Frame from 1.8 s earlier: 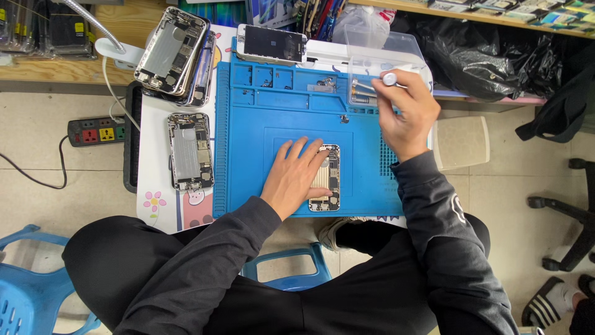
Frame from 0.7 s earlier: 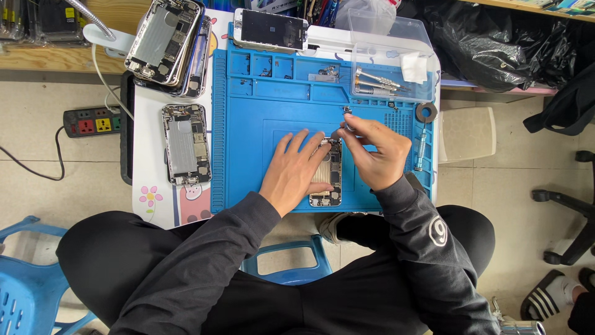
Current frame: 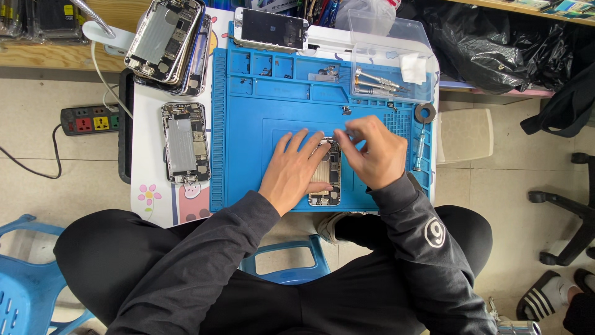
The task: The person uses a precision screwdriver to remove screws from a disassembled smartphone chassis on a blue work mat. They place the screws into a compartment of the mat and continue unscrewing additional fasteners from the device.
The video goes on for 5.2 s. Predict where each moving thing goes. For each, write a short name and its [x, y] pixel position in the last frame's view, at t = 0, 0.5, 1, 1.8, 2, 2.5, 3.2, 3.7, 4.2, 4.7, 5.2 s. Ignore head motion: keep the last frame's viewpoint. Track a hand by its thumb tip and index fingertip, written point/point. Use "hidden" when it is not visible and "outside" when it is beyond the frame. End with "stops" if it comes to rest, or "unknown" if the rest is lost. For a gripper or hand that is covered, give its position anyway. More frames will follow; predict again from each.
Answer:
silver screwdriver with wide round cap: [351, 136] [344, 132] [346, 133] [341, 135] [342, 134] [338, 136] [342, 136] [348, 136] [349, 136] [368, 129] [377, 68]
right hand: [339, 131]/[344, 125] [334, 128]/[341, 121] [336, 132]/[342, 121] [334, 135]/[335, 126] [333, 133]/[337, 124] [336, 141]/[333, 131] [338, 141]/[337, 128] [340, 138]/[341, 126] [344, 139]/[344, 129] [350, 130]/[359, 122] [384, 72]/[375, 60]

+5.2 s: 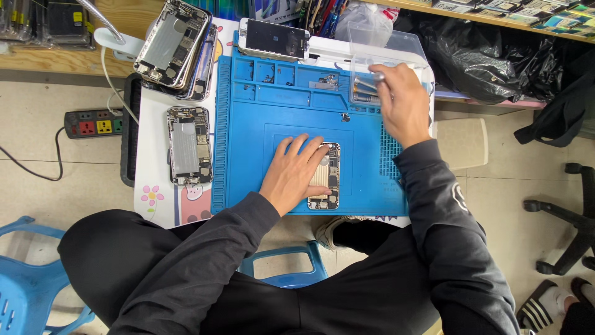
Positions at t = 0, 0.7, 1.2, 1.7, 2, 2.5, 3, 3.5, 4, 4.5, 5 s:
light blue precision screwdriver: [413, 150] [413, 150] [413, 150] [429, 144] [392, 145] [366, 135] [375, 135] [373, 137] [376, 135] [376, 136] [368, 136]
left hand: [332, 191]/[325, 146] [332, 191]/[325, 144] [335, 191]/[325, 148] [336, 191]/[323, 154] [337, 192]/[324, 155] [335, 191]/[323, 154] [334, 192]/[325, 154] [335, 191]/[324, 154] [339, 183]/[323, 154] [322, 144]/[326, 142] [324, 149]/[329, 146]
right hand: [382, 81]/[373, 69] [365, 77]/[362, 71] [422, 135]/[427, 133] [421, 146]/[413, 141] [386, 141]/[397, 122] [350, 136]/[349, 137] [349, 139]/[350, 140] [348, 139]/[349, 140] [352, 137]/[351, 139] stops

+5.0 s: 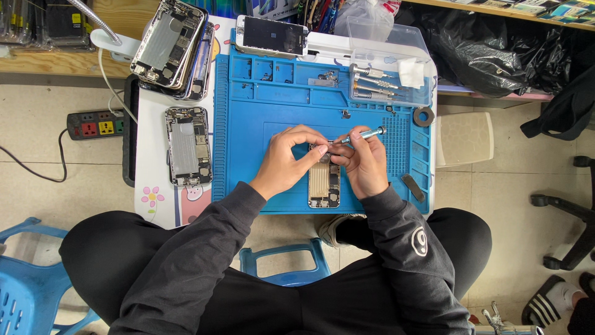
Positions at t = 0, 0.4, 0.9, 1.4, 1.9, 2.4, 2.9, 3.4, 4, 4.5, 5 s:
light blue precision screwdriver: [362, 136] [361, 136] [361, 136] [362, 136] [410, 122] [433, 119] [427, 120] [424, 121] [419, 122] stops
left hand: [323, 147]/[328, 144] [324, 147]/[328, 144] [323, 150]/[327, 148] [322, 150]/[327, 149] [314, 141]/[315, 142] [323, 104]/[324, 107] [320, 105]/[322, 110] [321, 109]/[319, 116] [325, 105]/[326, 117] [320, 100]/[325, 108] [324, 108]/[327, 113]
right hand: [355, 133]/[350, 135] [354, 133]/[349, 136] [353, 134]/[350, 137] [351, 135]/[349, 136] [396, 115]/[390, 117] [420, 111]/[412, 112] [413, 112]/[406, 114] [409, 113]/[403, 115] [402, 115]/[397, 117] stops

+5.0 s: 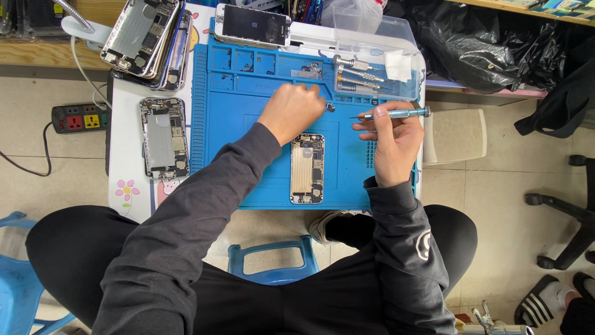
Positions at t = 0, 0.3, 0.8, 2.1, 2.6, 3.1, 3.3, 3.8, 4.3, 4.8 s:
light blue precision screwdriver: [398, 114] [399, 113] [400, 113] [397, 114] [406, 112] [431, 129] [424, 139] [407, 135] hidden hidden
silver screwdriver with knurled grip: [359, 83] [359, 83] [359, 83] [359, 83] [359, 83] [359, 83] [359, 83] [359, 83] [359, 83] [353, 72]
left hand: [307, 101]/[310, 106] [310, 101]/[308, 110] [297, 103]/[302, 107] [312, 118]/[309, 106] [309, 125]/[309, 111] [304, 179]/[301, 148] [308, 176]/[303, 143] stops
right hand: [380, 106]/[376, 109] [380, 106]/[376, 109] [384, 106]/[380, 108] [379, 107]/[375, 110] [387, 105]/[384, 109] [427, 127]/[425, 118] [420, 139]/[420, 132] [407, 148]/[411, 137] [356, 75]/[351, 70] [358, 72]/[357, 72]

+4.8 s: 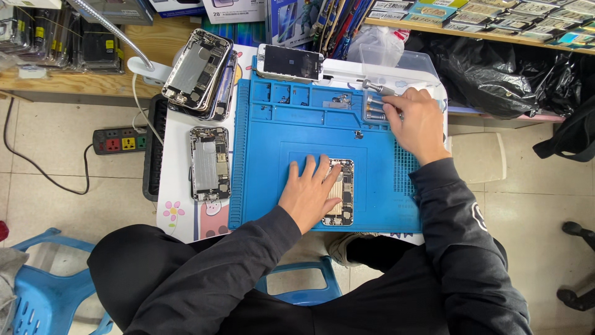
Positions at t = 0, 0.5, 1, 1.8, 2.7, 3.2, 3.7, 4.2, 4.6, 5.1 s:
silver screwdriver with knurled grip: [381, 103] [408, 99] [382, 157] [363, 157] stops
right hand: [388, 104]/[386, 104] [402, 100]/[402, 94] [383, 158]/[391, 136] [366, 159]/[367, 141] [357, 161]/[356, 141] [360, 159]/[356, 142] [360, 159]/[355, 143] [358, 156]/[357, 141] [361, 155]/[360, 141] [361, 156]/[361, 138]

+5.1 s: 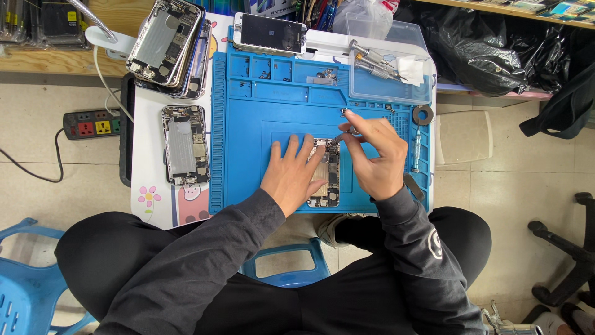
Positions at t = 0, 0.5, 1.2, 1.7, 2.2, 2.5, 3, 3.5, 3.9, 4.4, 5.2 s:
silver screwdriver with knurled grip: [343, 135] [346, 134] [365, 127] [376, 124] [377, 125] [376, 125] [380, 123] [418, 106] stops
left hand: [326, 181]/[320, 148] [326, 181]/[320, 148] [328, 172]/[321, 147] [325, 144]/[328, 144] [323, 145]/[328, 145] [323, 147]/[327, 146] [320, 142]/[323, 143] [327, 123]/[328, 122] [326, 118]/[330, 119] [329, 131]/[329, 127] [331, 139]/[331, 117]
right hand: [345, 133]/[344, 113] [352, 135]/[350, 114] [370, 126]/[384, 98] [383, 121]/[405, 92] [384, 121]/[405, 92] [382, 122]/[403, 93] [387, 120]/[407, 92] [433, 101]/[464, 76] stops

